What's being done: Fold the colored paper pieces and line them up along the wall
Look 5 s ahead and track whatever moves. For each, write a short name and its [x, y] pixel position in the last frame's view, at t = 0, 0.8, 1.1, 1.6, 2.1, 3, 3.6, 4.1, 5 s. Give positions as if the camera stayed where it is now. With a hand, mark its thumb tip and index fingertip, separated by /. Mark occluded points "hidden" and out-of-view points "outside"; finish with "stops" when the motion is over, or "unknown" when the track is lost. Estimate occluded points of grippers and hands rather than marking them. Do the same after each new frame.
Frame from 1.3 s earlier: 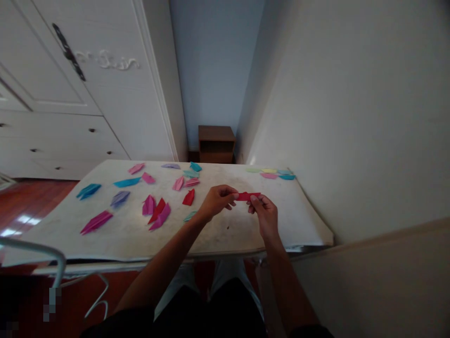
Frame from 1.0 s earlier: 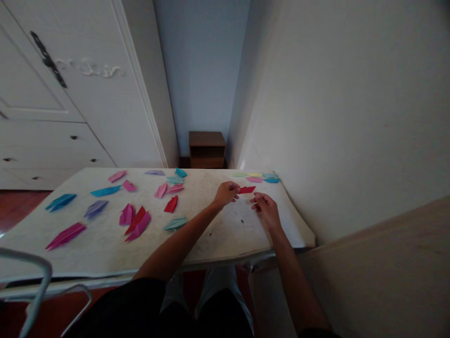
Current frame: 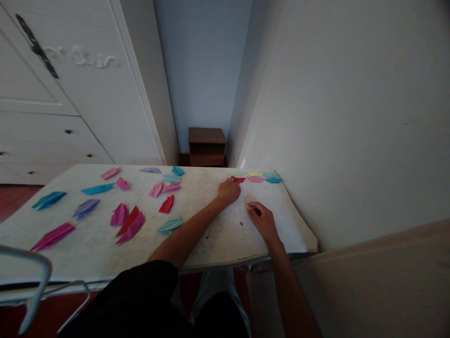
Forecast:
magenta folded paper boat: [123, 184] [123, 184] [123, 184] [123, 184] [123, 184] [126, 184] [177, 209] [233, 202] [274, 185]
left hand: [239, 187]/[239, 184] [239, 186]/[240, 179] [233, 193]/[235, 185] [189, 232]/[196, 229] [177, 232]/[185, 230] [176, 230]/[184, 225] [172, 216]/[171, 209] [228, 207]/[227, 211] [256, 214]/[260, 215]
right hand: [249, 208]/[246, 205] [249, 207]/[246, 205] [249, 208]/[247, 206] [234, 209]/[234, 207] [127, 190]/[126, 186] [129, 193]/[132, 192] [177, 216]/[182, 214] [241, 202]/[241, 207] [279, 186]/[278, 189]

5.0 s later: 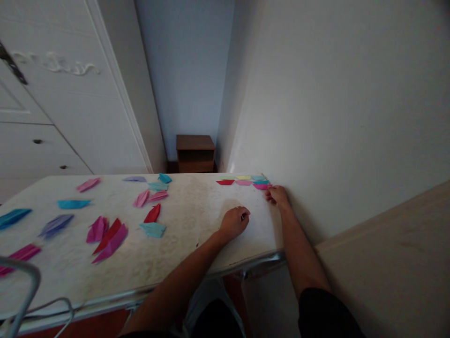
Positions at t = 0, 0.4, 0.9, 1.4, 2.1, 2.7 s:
left hand: [246, 217]/[251, 216] [247, 218]/[251, 217] [247, 218]/[251, 217] [247, 222]/[253, 221] [62, 226]/[70, 219] [73, 208]/[64, 205]
right hand: [267, 187]/[266, 190] [259, 190]/[260, 184] [257, 193]/[256, 186] [251, 192]/[251, 187] [184, 206]/[187, 210] [183, 209]/[186, 211]

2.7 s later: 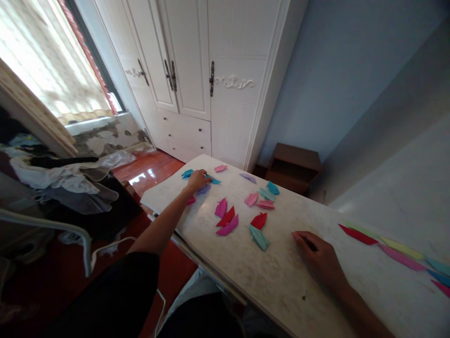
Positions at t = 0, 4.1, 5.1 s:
blue folded paper boat: [212, 179] [400, 265] [400, 265]
left hand: [211, 179]/[207, 174] [364, 278]/[371, 280] [275, 250]/[281, 248]
right hand: [295, 235]/[291, 236] [361, 254]/[347, 245] [266, 195]/[263, 191]

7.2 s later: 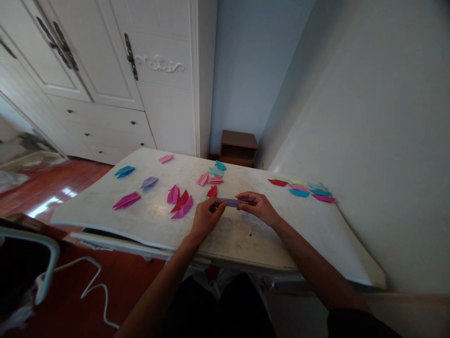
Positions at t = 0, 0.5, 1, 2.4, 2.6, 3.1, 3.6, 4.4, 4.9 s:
lavender folded paper boat: [231, 202] [238, 198] [278, 191] stops
magenta folded paper boat: [184, 208] [184, 208] [184, 208] [184, 208] [184, 208] [184, 208] [184, 208] [186, 212] [204, 210]
left hand: [226, 203]/[222, 210] [225, 205]/[225, 210] [227, 212]/[227, 213] [227, 210]/[227, 212] [227, 210]/[227, 212] [227, 210]/[228, 211] [216, 210]/[219, 212] [177, 221]/[179, 221] [194, 214]/[195, 212]
right hand: [238, 207]/[235, 198] [246, 199]/[245, 194] [285, 188]/[285, 187] [274, 195]/[275, 184] [273, 194]/[275, 185] [252, 208]/[246, 208] [254, 209]/[249, 209] [253, 212]/[248, 212] [251, 215]/[245, 215]

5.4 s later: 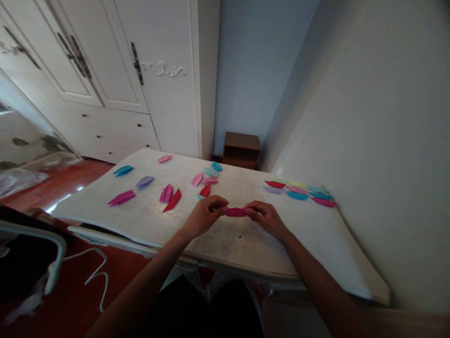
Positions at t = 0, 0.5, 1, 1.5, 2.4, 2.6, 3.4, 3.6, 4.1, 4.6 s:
magenta folded paper boat: [236, 212] [248, 200] [249, 199] [249, 198] [249, 197] [249, 199] [251, 201] stops
left hand: [228, 208]/[228, 206] [240, 200]/[242, 199] [240, 197]/[242, 195] [241, 197]/[243, 198] [243, 195]/[242, 190] [243, 196]/[241, 193] [246, 202]/[245, 199] [244, 202]/[245, 201] stops
right hand: [245, 210]/[243, 212] [256, 199]/[256, 204] [256, 199]/[255, 201] [256, 199]/[255, 202] [258, 196]/[256, 198] [257, 198]/[255, 198] [258, 200]/[258, 203] [257, 202]/[257, 203] stops

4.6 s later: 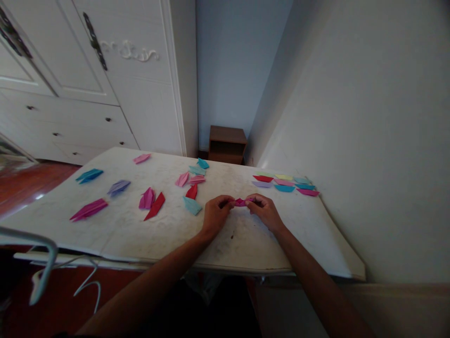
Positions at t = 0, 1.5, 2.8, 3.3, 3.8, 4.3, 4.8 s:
magenta folded paper boat: [240, 203] [241, 202] [275, 202] [293, 201] [300, 199] stops
left hand: [234, 203]/[236, 202] [233, 203]/[234, 202] [264, 202]/[267, 203] [285, 199]/[287, 200] [293, 196]/[293, 198] stops
right hand: [246, 202]/[245, 203] [247, 200]/[246, 202] [287, 202]/[284, 202] [303, 200]/[309, 195] [294, 204]/[290, 198] [292, 203]/[295, 196] [292, 202]/[296, 195]

